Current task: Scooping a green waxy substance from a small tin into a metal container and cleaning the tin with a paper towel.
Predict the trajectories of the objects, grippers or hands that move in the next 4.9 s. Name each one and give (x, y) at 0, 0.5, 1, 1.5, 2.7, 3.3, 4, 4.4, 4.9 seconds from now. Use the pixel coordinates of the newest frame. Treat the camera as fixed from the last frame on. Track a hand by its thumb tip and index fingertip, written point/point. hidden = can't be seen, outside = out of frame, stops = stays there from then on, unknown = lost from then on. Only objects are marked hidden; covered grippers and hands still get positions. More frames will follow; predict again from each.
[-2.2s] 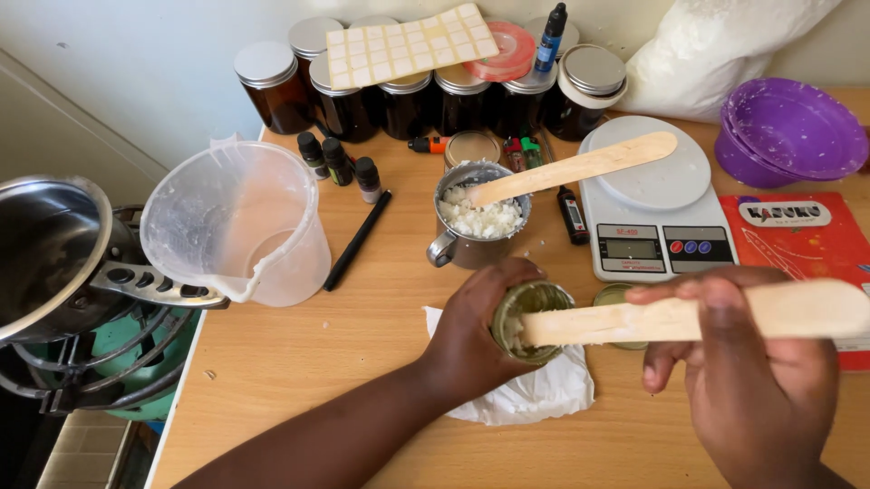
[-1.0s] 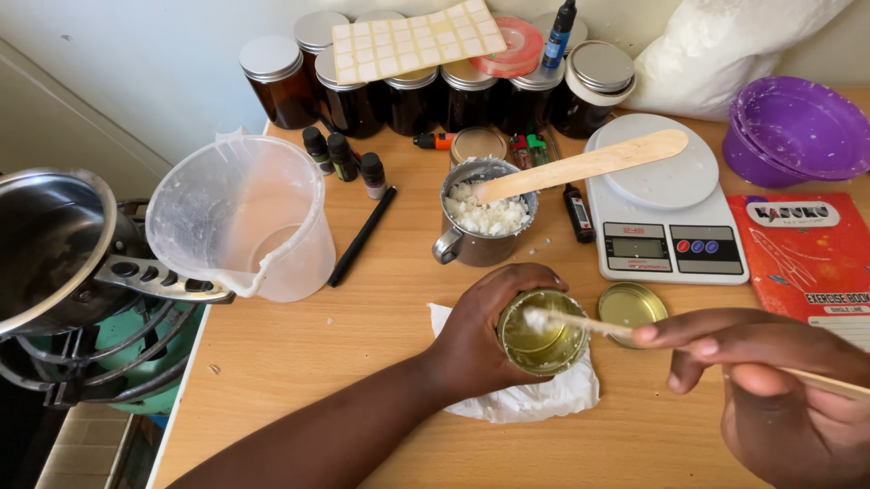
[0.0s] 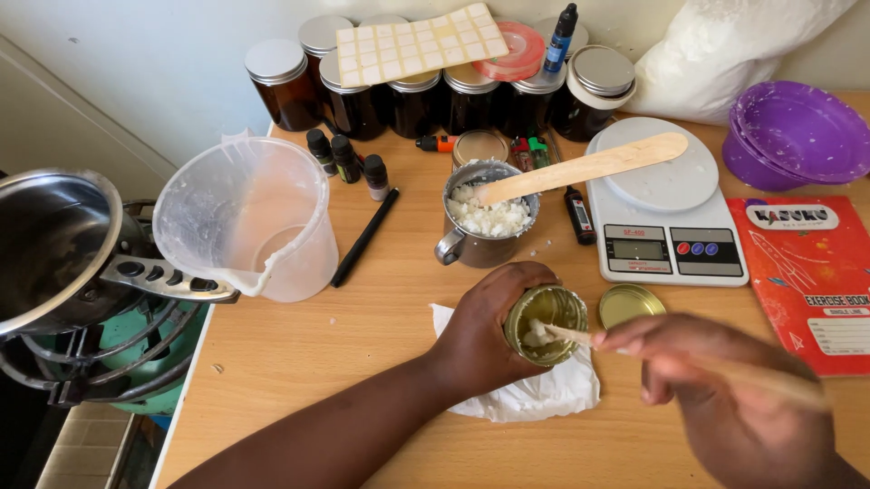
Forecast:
small gold-green tin: (545, 325) (542, 330) (549, 337) (539, 322) (529, 305) (533, 317) (534, 316) (553, 342) (561, 357)
wooden spatula stick: (687, 363) (693, 332) (706, 336) (662, 290) (666, 411) (685, 389) (689, 387) (708, 404) (677, 335)
left hand: (566, 354)/(557, 285) (558, 369)/(558, 290) (567, 362)/(567, 297) (564, 347)/(551, 284) (554, 337)/(531, 260) (563, 344)/(542, 270) (564, 345)/(541, 266) (573, 369)/(571, 303) (570, 374)/(584, 316)
right hand: (674, 374)/(646, 362) (707, 331)/(663, 323) (703, 343)/(656, 335) (673, 271)/(640, 285) (659, 419)/(627, 401) (678, 397)/(657, 371) (670, 408)/(637, 372) (717, 436)/(658, 405) (660, 344)/(640, 346)

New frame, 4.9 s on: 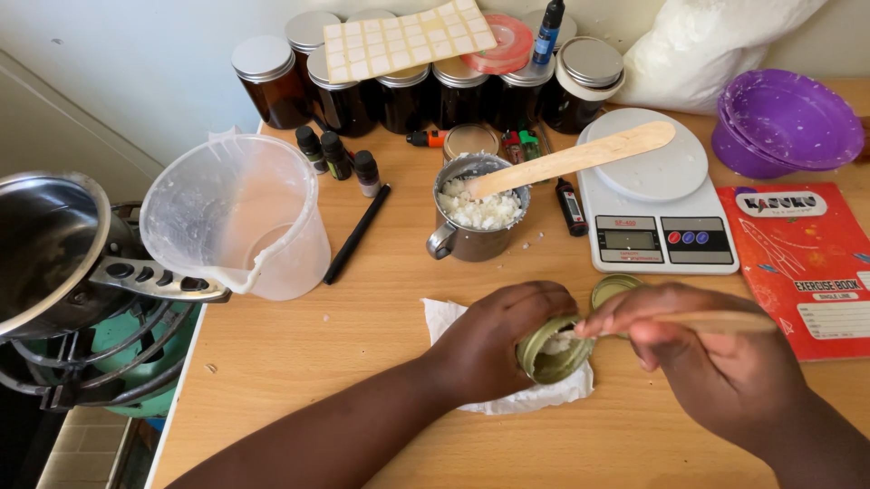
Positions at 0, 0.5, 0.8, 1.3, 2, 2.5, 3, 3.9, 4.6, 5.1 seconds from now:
small gold-green tin: (555, 349) (523, 300) (513, 293) (515, 300) (553, 355) (547, 334) (521, 297) (508, 286) (520, 298) (508, 283)
wooden spatula stick: (666, 323) (635, 282) (676, 335) (647, 309) (674, 302) (623, 408) (648, 280) (656, 283) (638, 328) (616, 280)
left hand: (564, 367)/(577, 308) (553, 322)/(521, 254) (548, 310)/(508, 249) (545, 327)/(516, 255) (568, 372)/(573, 314) (554, 353)/(564, 292) (530, 303)/(522, 249) (516, 284)/(503, 241) (527, 302)/(523, 254) (536, 299)/(500, 247)
right hand: (650, 333)/(630, 335) (679, 248)/(644, 262) (691, 328)/(689, 312) (665, 311)/(639, 294) (672, 306)/(633, 312) (597, 405)/(587, 386) (667, 261)/(636, 272) (679, 262)/(652, 272) (632, 321)/(609, 303) (648, 266)/(624, 267)

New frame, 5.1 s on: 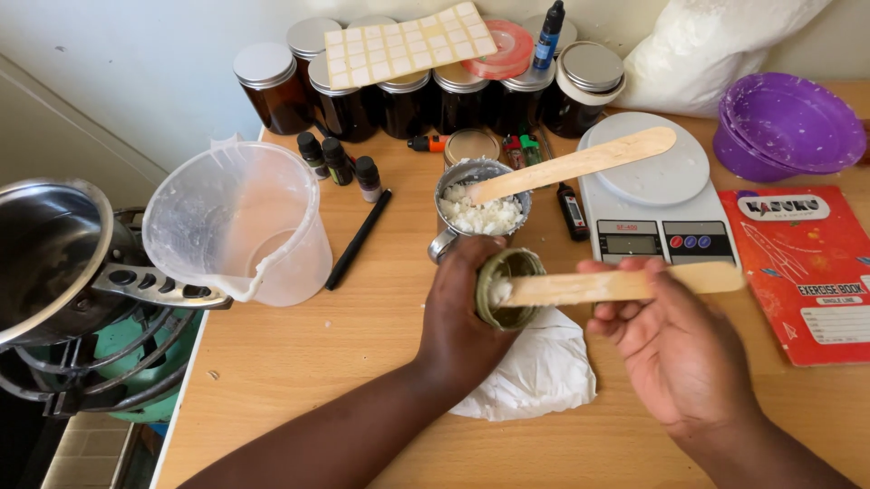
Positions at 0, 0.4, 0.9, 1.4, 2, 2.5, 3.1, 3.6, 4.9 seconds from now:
small gold-green tin: (511, 288) (501, 292) (496, 288) (510, 292) (533, 328) (542, 337) (512, 295) (498, 278) (500, 279)
wooden spatula stick: (620, 285) (696, 274) (698, 287) (700, 292) (689, 383) (696, 364) (685, 314) (643, 307) (651, 300)
left hand: (540, 303)/(504, 252) (537, 310)/(496, 246) (540, 328)/(501, 246) (553, 325)/(505, 250) (563, 347)/(541, 284) (566, 351)/(558, 295) (542, 302)/(506, 251) (503, 279)/(485, 237) (517, 287)/(485, 239)
right hand: (653, 271)/(628, 272) (830, 275)/(774, 263) (832, 269)/(770, 258) (845, 307)/(794, 289) (677, 380)/(624, 367) (675, 362)/(631, 351) (709, 307)/(659, 302) (672, 295)/(628, 291) (682, 276)/(646, 286)

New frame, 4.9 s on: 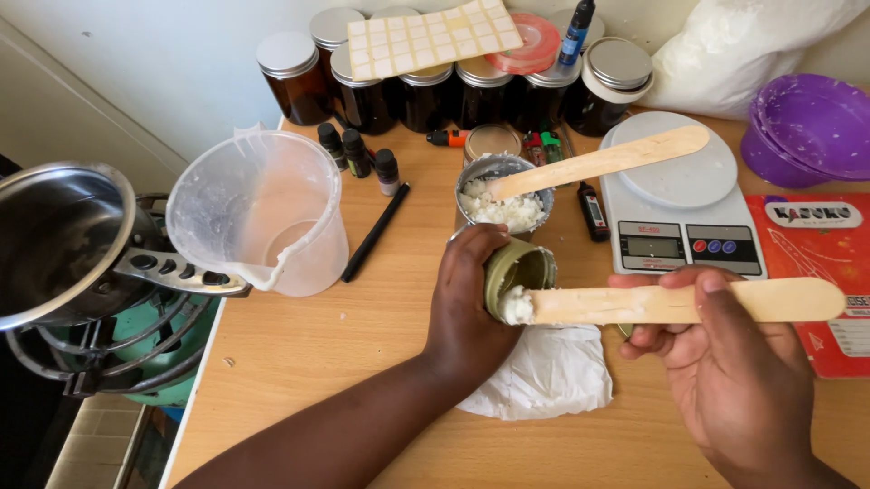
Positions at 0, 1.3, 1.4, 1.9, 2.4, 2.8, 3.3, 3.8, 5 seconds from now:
small gold-green tin: (518, 278) (513, 291) (515, 288) (531, 307) (527, 297) (524, 294) (511, 284) (537, 297) (530, 281)
wooden spatula stick: (674, 304) (731, 292) (728, 309) (651, 376) (680, 367) (699, 319) (687, 271) (701, 293) (649, 315)
left hand: (534, 287)/(504, 237) (551, 304)/(497, 242) (551, 300)/(496, 242) (564, 317)/(516, 242) (559, 316)/(513, 247) (554, 330)/(521, 247) (561, 319)/(520, 245) stops
right hand: (708, 281)/(669, 290) outside/(834, 306) (814, 319)/(806, 314) (683, 414)/(688, 402) (696, 374)/(704, 356) (789, 333)/(771, 303) (744, 268)/(736, 262) (749, 295)/(747, 285) (709, 295)/(692, 291)

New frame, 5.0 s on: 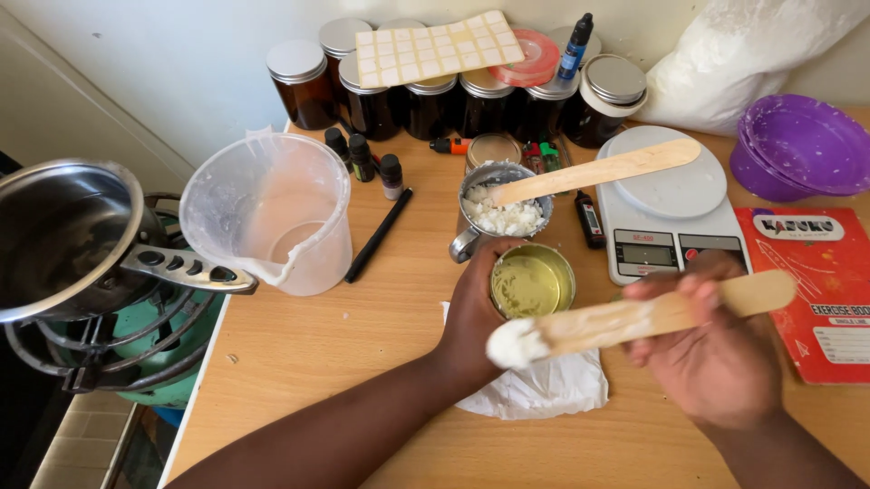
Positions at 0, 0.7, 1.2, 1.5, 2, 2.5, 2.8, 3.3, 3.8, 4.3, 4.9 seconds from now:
small gold-green tin: (531, 283) (412, 301) (399, 284) (386, 267) stops
wooden spatula stick: (644, 316) (684, 283) (700, 263) (560, 130) (594, 172) (605, 183) (605, 194) (550, 229) (555, 231) (595, 204) (602, 189)
wooden spatula stick: (597, 171) (597, 171) (597, 171) (524, 171) (440, 128) (416, 140) (412, 143) (410, 152) (415, 157) (398, 142) (423, 128)
left hand: (561, 321)/(526, 248) (443, 318)/(381, 253) (493, 310)/(459, 248) (551, 168)/(559, 127) (476, 37)/(484, 86) (430, 38)/(444, 129) (408, 66)/(422, 150) (394, 87)/(417, 153) (384, 91)/(406, 151) (338, 48)/(389, 126) (377, 39)/(426, 123)
right hand: (701, 298)/(685, 294) (733, 253)/(724, 258) (725, 249)/(709, 245) (570, 166)/(591, 100) (622, 157)/(602, 150) (624, 176)/(598, 174) (616, 191)/(599, 191) (556, 243)/(541, 236) (563, 245)/(543, 244) (606, 197)/(590, 201) (616, 176)/(586, 175)

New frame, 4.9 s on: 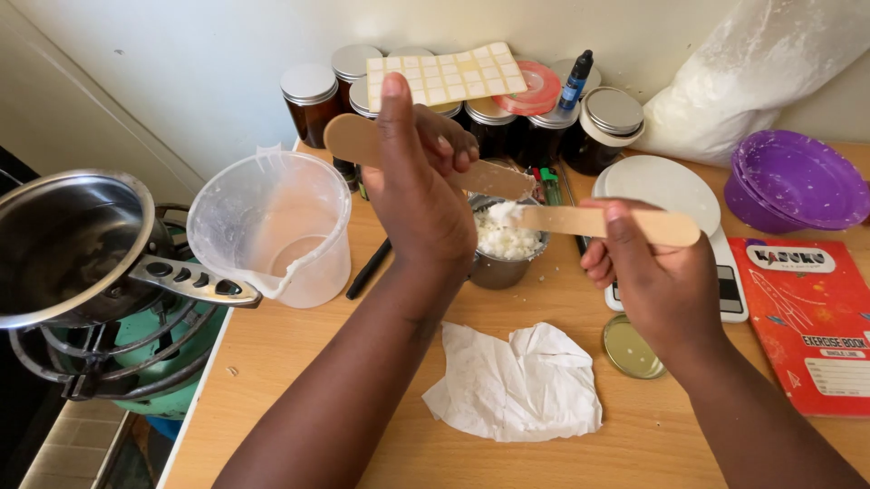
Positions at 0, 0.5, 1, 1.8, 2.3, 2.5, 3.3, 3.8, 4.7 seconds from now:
wooden spatula stick: (598, 221) (603, 219) (614, 218) (627, 210) (621, 213) (631, 220) (638, 234) (620, 232) (619, 221)
wooden spatula stick: (430, 160) (443, 176) (463, 192) (437, 175) (471, 189) (475, 195) (451, 184) (457, 176) (452, 177)
left hand: (393, 87)/(434, 159) (393, 105)/(430, 175) (445, 139)/(462, 192) (397, 108)/(428, 176) (467, 119)/(471, 194) (479, 132)/(481, 203) (432, 122)/(451, 187) (470, 127)/(447, 182) (461, 129)/(438, 182)
right hand: (611, 210)/(583, 206) (631, 203)/(595, 199) (637, 200)/(597, 197) (654, 191)/(616, 191) (640, 194)/(617, 200) (652, 187)/(621, 210) (672, 229)/(648, 241) (640, 228)/(624, 214) (646, 224)/(617, 224)

